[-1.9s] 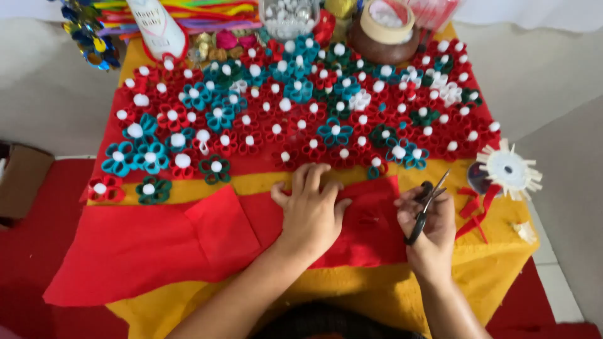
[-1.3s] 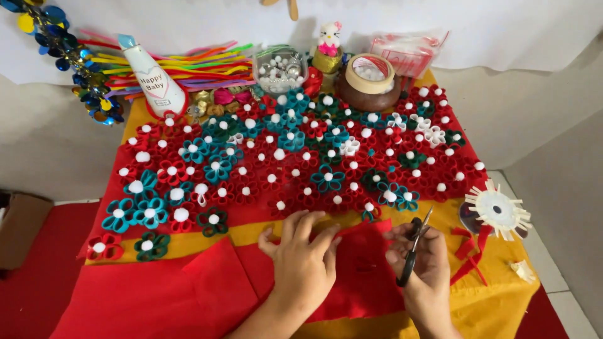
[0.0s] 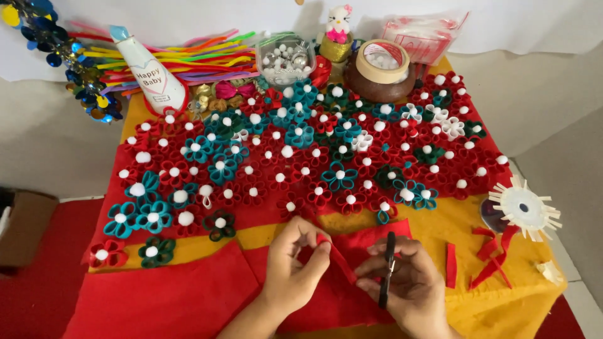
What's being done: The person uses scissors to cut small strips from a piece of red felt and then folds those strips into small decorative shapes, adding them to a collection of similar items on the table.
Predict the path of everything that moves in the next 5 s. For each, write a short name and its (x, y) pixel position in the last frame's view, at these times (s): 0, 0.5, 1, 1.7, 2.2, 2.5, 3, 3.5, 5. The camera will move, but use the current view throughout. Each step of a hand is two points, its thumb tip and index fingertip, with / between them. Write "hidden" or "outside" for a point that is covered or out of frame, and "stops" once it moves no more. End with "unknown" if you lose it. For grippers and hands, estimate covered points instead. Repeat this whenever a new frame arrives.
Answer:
black-handled scissors: (388, 268) (364, 300) (355, 297) (373, 259) (390, 235) (397, 236) (387, 246) stops
red felt strip: (337, 258) (345, 263) (345, 257) (359, 252) (360, 254) (363, 251) (360, 256) (357, 254) (362, 258)
left hand: (327, 245)/(315, 251) (344, 247)/(343, 246) (343, 245)/(335, 243) (356, 256)/(355, 249) (359, 261)/(359, 243) (354, 257)/(355, 245) (357, 261)/(357, 247) (356, 264)/(351, 243) (359, 264)/(358, 255)
right hand: (361, 287)/(385, 256) (355, 286)/(376, 288) (350, 313)/(352, 296) (363, 265)/(376, 252) (371, 263)/(393, 229) (378, 261)/(407, 228) (371, 262)/(404, 235) (369, 264)/(396, 233) (373, 270)/(395, 233)

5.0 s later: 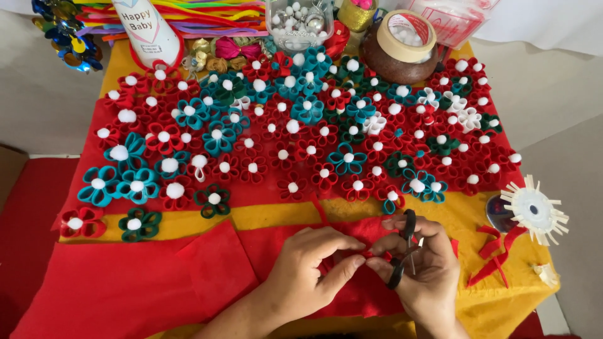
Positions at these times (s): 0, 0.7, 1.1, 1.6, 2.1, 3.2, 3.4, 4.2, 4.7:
black-handled scissors: (406, 250) (397, 244) (377, 266) (347, 269) (328, 251) stops
red felt strip: (364, 253) (363, 256) (370, 287) (348, 277) (335, 267) (341, 264) (346, 272) (368, 282) (374, 289)
left hand: (362, 260)/(361, 251) (357, 256)/(357, 253) (364, 280)/(368, 276) (342, 274)/(336, 276) (349, 284)/(340, 285) (333, 267)/(340, 259) (338, 274)/(342, 269) (359, 283)/(360, 280) (366, 288)/(363, 283)
right hand: (372, 265)/(399, 229) (380, 259)/(412, 232) (377, 284)/(389, 248) (357, 300)/(364, 278) (344, 262)/(342, 258) (365, 275)/(362, 271) (358, 279)/(358, 272) (381, 294)/(388, 282) (376, 293)/(373, 282)

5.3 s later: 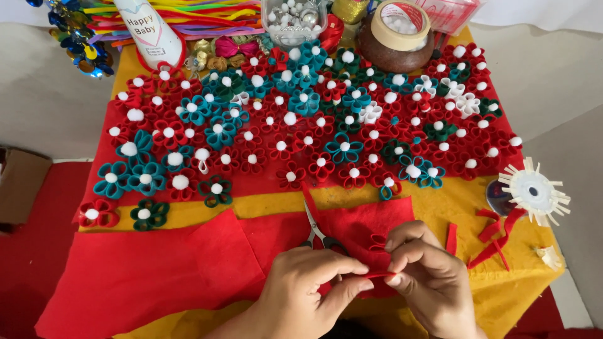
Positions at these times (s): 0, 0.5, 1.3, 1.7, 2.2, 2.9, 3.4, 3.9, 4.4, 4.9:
red felt strip: (377, 275) (371, 260) (358, 255) (384, 227) (379, 225) stops
red felt strip: hidden hidden hidden hidden hidden hidden (319, 218) (319, 218) (318, 219) (346, 276)
short red felt strip: (451, 239) (451, 239) (451, 239) (451, 239) (451, 239) (451, 239) (451, 239) (446, 229) (440, 230) (440, 230)
left hand: (372, 282)/(369, 271) (362, 266)/(359, 258) (364, 264)/(359, 250) (356, 267)/(348, 247) (358, 267)/(350, 247) (350, 262)/(344, 245) (308, 234)/(307, 237) (292, 230)/(291, 223) (324, 225)/(316, 215) (337, 254)/(330, 253)
right hand: (388, 277)/(392, 273) (388, 275)/(396, 246) (379, 266)/(374, 261) (399, 234)/(394, 229) (393, 233)/(388, 226) (402, 237)/(394, 223) (497, 212)/(494, 237) (473, 219)/(471, 216) (441, 222)/(444, 223) (405, 239)/(414, 241)

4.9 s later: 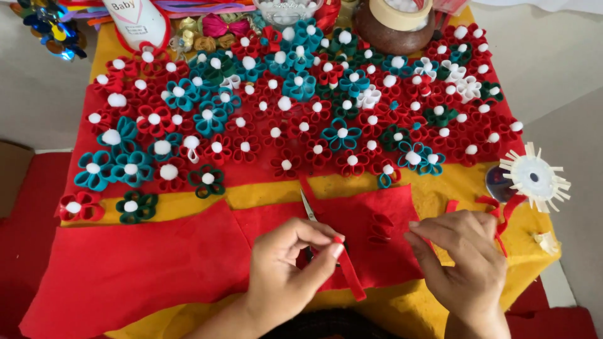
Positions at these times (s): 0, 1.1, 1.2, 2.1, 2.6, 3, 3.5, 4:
red felt strip: (349, 270) (318, 240) (319, 243) (324, 244) (345, 250) (349, 255) (353, 257) (353, 258)
small strip of cream tape: hidden hidden hidden (526, 149) (472, 200) (387, 280) (385, 237) (393, 222)
left hand: (338, 247)/(331, 246) (320, 243)/(319, 220) (325, 245)/(322, 222) (321, 244)/(328, 223) (336, 247)/(337, 220) (348, 259)/(329, 212) (340, 261)/(343, 219) (366, 274)/(357, 235)
right hand: (407, 230)/(416, 232) (551, 137)/(548, 132) (536, 131)/(524, 125) (545, 147)/(538, 151) (478, 233)/(488, 228) (363, 284)/(399, 293) (358, 269)/(391, 247) (370, 269)/(407, 231)

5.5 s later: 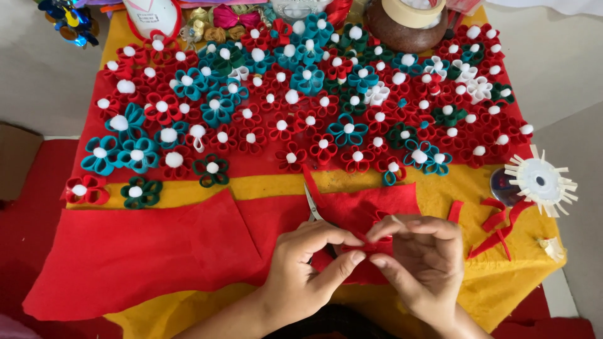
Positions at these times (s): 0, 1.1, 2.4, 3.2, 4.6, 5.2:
black-handled scissors: (316, 216) (316, 216) (316, 216) (316, 216) (313, 219) (371, 253)
red felt strip: (363, 248) (354, 246) (355, 239) (361, 254) (288, 217) (305, 221)
small strip of cream tape: (395, 219) (371, 239) (373, 244) (383, 247) (311, 204) (330, 212)
left hand: (362, 253)/(359, 247) (363, 250)/(361, 245) (359, 237)/(358, 235) (374, 262)/(373, 252) (305, 218)/(297, 204) (319, 224)/(317, 216)
right hand: (381, 261)/(408, 233) (374, 253)/(384, 250) (375, 251)/(385, 252) (377, 257)/(388, 247) (307, 250)/(339, 238) (374, 310)/(375, 260)

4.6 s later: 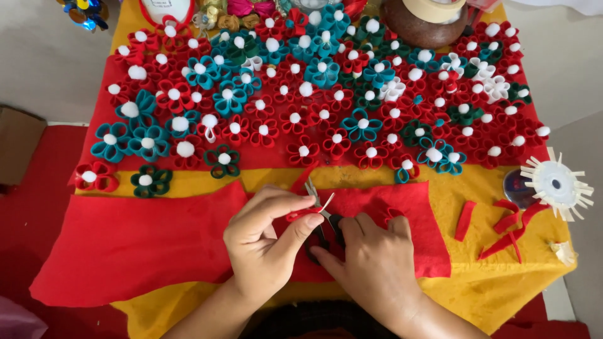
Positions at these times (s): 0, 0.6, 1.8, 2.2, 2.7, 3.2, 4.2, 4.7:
black-handled scissors: (323, 217) (387, 255) (380, 260) (381, 257) (381, 253) (455, 260) (438, 236) (429, 241)
red felt strip: (301, 215) (319, 220) (342, 228) (342, 225) (341, 223) (348, 231) (362, 232) (361, 235)
small strip of cream tape: (326, 202) (344, 211) (369, 226) (368, 222) (366, 220) (369, 227) hidden hidden
left hand: (319, 216)/(312, 202) (333, 222)/(331, 214) (355, 235)/(355, 226) (354, 234)/(355, 224) (354, 230)/(354, 222) (364, 236)/(360, 227) (368, 241)/(363, 229) (368, 246)/(359, 222)
right hand: (314, 248)/(348, 236) (385, 311)/(385, 261) (402, 312)/(384, 277) (399, 309)/(385, 274) (379, 290)/(388, 270) (389, 260)/(420, 242) (380, 237)/(409, 224) (376, 242)/(403, 228)

